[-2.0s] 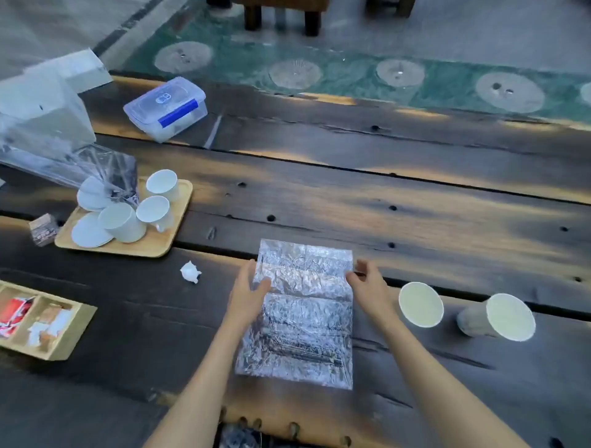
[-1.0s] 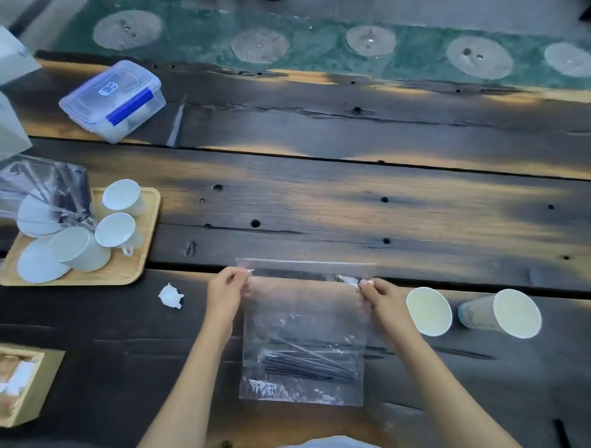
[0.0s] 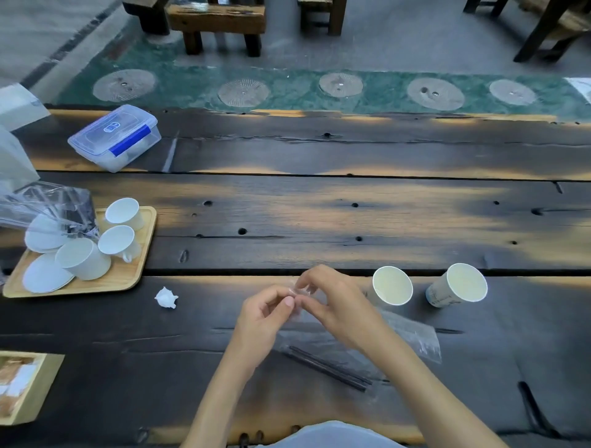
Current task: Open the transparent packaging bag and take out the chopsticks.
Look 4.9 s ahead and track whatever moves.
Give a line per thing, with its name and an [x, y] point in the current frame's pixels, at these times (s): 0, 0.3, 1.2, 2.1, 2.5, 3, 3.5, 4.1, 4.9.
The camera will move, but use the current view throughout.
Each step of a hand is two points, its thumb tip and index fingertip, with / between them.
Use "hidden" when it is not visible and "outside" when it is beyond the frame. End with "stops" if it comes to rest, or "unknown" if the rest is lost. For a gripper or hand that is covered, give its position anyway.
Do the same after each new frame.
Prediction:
transparent plastic packaging bag: [342, 346] [338, 347] [345, 344] [331, 334] [331, 339] [325, 329] [321, 324] [335, 289] [318, 292]
bunch of plastic-wrapped chopsticks: [329, 367] [328, 370] [333, 371] [324, 377] [321, 372] [319, 364] [310, 358] [257, 309] [244, 301]
bunch of bare black chopsticks: [327, 370] [326, 374] [331, 373] [324, 380] [321, 376] [319, 367] [310, 360] [255, 309] [239, 301]
left hand: [291, 296]/[301, 301] [291, 305]/[299, 312] [300, 290]/[302, 297] [289, 295]/[285, 304] [282, 292]/[283, 300] [278, 277]/[280, 294] [247, 270]/[245, 264] [269, 309]/[270, 309] [256, 304]/[254, 296]
right hand: [295, 297]/[296, 289] [300, 294]/[302, 299] [313, 305]/[325, 300] [372, 311]/[368, 308] [395, 309]/[386, 312] [377, 270]/[370, 265] [323, 287]/[326, 291] [404, 234]/[399, 228] [406, 272]/[398, 262]

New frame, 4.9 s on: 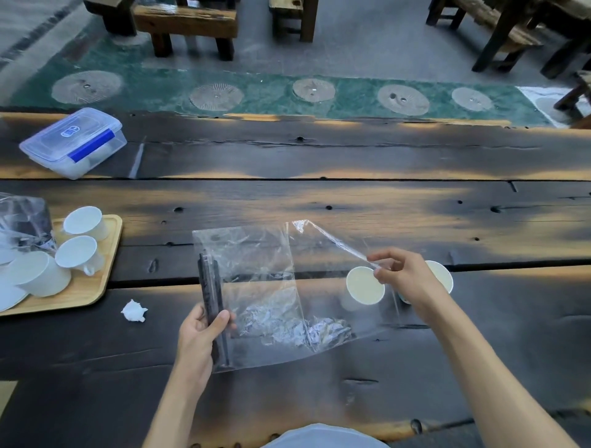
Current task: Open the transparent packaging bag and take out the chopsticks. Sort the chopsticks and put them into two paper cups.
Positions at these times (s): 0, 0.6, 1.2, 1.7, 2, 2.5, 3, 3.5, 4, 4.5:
transparent plastic packaging bag: [291, 296] [294, 287] [301, 292] [302, 301] [337, 314] [356, 360] [364, 362] [247, 332] [213, 301] [217, 284]
bunch of plastic-wrapped chopsticks: [215, 309] [209, 306] [222, 311] [221, 313] [235, 310] [278, 320] [293, 322] [331, 291] [326, 305] [307, 331]
bunch of bare black chopsticks: [211, 309] [204, 307] [217, 313] [215, 316] [227, 315] [261, 333] [276, 327] [304, 285] [300, 289] [298, 305]
left hand: [228, 312]/[226, 304] [223, 311]/[219, 303] [228, 307]/[228, 307] [228, 310]/[227, 309] [241, 308]/[245, 302] [268, 301]/[281, 308] [290, 304]/[284, 293] [196, 326]/[202, 331] [188, 351]/[187, 353] [270, 379]/[272, 379]
right hand: [376, 272]/[368, 262] [384, 270]/[372, 267] [381, 269]/[383, 277] [380, 282]/[390, 293] [346, 304]/[326, 292] [270, 307]/[267, 308] [284, 290]/[278, 294] [337, 262]/[338, 272] [317, 275]/[320, 277] [305, 303]/[304, 302]

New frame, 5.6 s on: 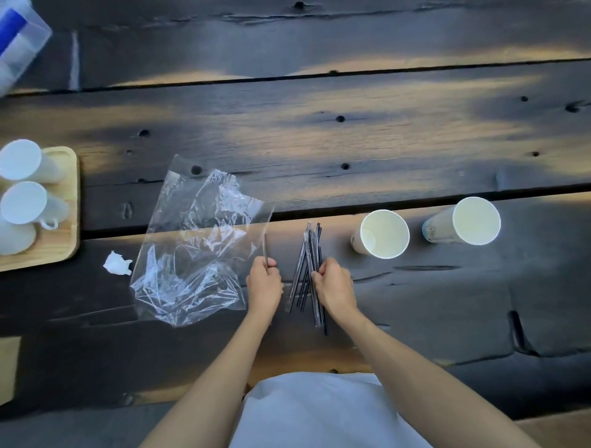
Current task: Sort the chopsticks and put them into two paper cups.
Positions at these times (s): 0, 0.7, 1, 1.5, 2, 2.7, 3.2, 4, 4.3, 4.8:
bunch of plastic-wrapped chopsticks: [308, 272] [306, 275] [279, 272] [275, 271] [304, 277] [277, 279] [279, 277] [308, 284] [344, 273] [432, 278]
left hand: [270, 270]/[278, 268] [287, 271]/[288, 278] [273, 277]/[273, 288] [275, 275]/[280, 269] [311, 268]/[313, 277] [283, 271]/[289, 275] [285, 274]/[292, 275] [315, 277]/[323, 293] [336, 296]/[343, 318] [375, 307]/[380, 315]
right hand: [316, 270]/[322, 275] [340, 274]/[339, 282] [333, 276]/[331, 281] [318, 281]/[322, 285] [305, 279]/[311, 290] [331, 270]/[336, 274] [323, 273]/[331, 280] [314, 267]/[307, 264] [350, 267]/[345, 256] [452, 277]/[456, 273]

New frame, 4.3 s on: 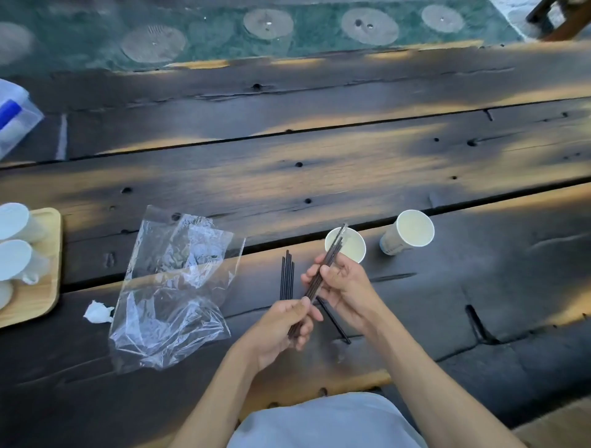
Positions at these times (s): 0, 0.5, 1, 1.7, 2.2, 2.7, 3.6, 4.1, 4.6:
bunch of plastic-wrapped chopsticks: [317, 282] [390, 275] [449, 212] [427, 225] stops
bunch of bare black chopsticks: [287, 277] [287, 277] [287, 277] [287, 277] [287, 277] [289, 293] [311, 291] [391, 226] [342, 243]
left hand: [311, 297]/[320, 318] [347, 307]/[353, 315] [317, 321]/[325, 321] [275, 302]/[281, 296] [276, 292]/[277, 283] [284, 286]/[295, 292] [308, 299]/[320, 318] [283, 298]/[289, 297] [263, 312]/[269, 309]
right hand: [319, 269]/[314, 263] [400, 267]/[402, 262] [456, 209]/[460, 205] [379, 295]/[371, 291] [314, 286]/[315, 290] [292, 291]/[291, 292] [312, 282]/[314, 277] [391, 226]/[394, 221] [374, 217]/[372, 208]

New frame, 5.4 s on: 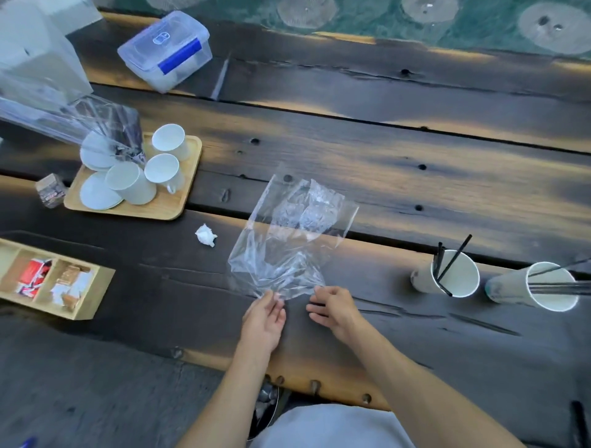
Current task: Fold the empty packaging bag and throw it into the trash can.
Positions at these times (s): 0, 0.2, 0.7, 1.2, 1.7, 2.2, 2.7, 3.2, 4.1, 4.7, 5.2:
transparent plastic packaging bag: [291, 240] [309, 244] [333, 252] [316, 244] [304, 253] [308, 267] [318, 269] [318, 273] [310, 288] stops
left hand: [275, 291]/[276, 292] [264, 289]/[273, 295] [273, 301]/[276, 303] [325, 308]/[326, 310] [292, 333]/[294, 336] [289, 316]/[296, 322] [251, 319]/[246, 340] [274, 219]/[273, 214] [246, 263]/[254, 258] [240, 301]/[247, 293] [282, 309]/[292, 313]
right hand: [314, 289]/[313, 295] [335, 292]/[336, 299] [371, 303]/[373, 305] [330, 303]/[333, 308] [358, 256]/[360, 259] [350, 275]/[348, 278] [371, 276]/[371, 283] [378, 239]/[375, 235] [382, 294]/[368, 281] [378, 335]/[362, 321] [317, 322]/[306, 318]

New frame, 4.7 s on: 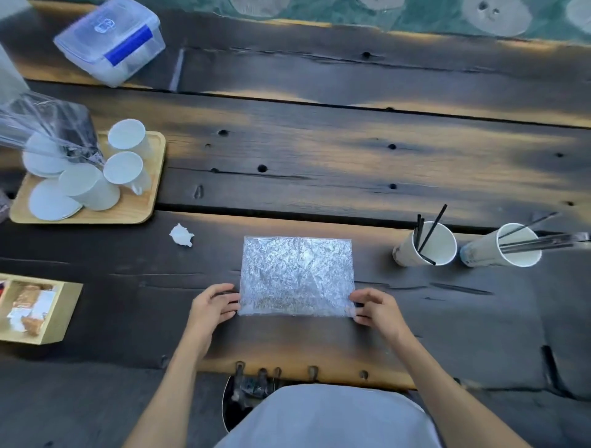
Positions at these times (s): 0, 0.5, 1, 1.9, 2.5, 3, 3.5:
transparent plastic packaging bag: [297, 276] [296, 276] [298, 275] [311, 268] [297, 277] [305, 279] [308, 268]
left hand: [227, 298]/[234, 289] [272, 300]/[282, 303] [266, 285]/[273, 281] [325, 280]/[319, 249] [267, 257]/[274, 247] [277, 254]/[280, 249] [289, 246]/[285, 224]
right hand: [369, 312]/[352, 301] [309, 308]/[297, 306] [364, 284]/[361, 281] [331, 254]/[333, 242] [298, 273]/[300, 266] [335, 266]/[335, 265] [317, 259]/[323, 258]

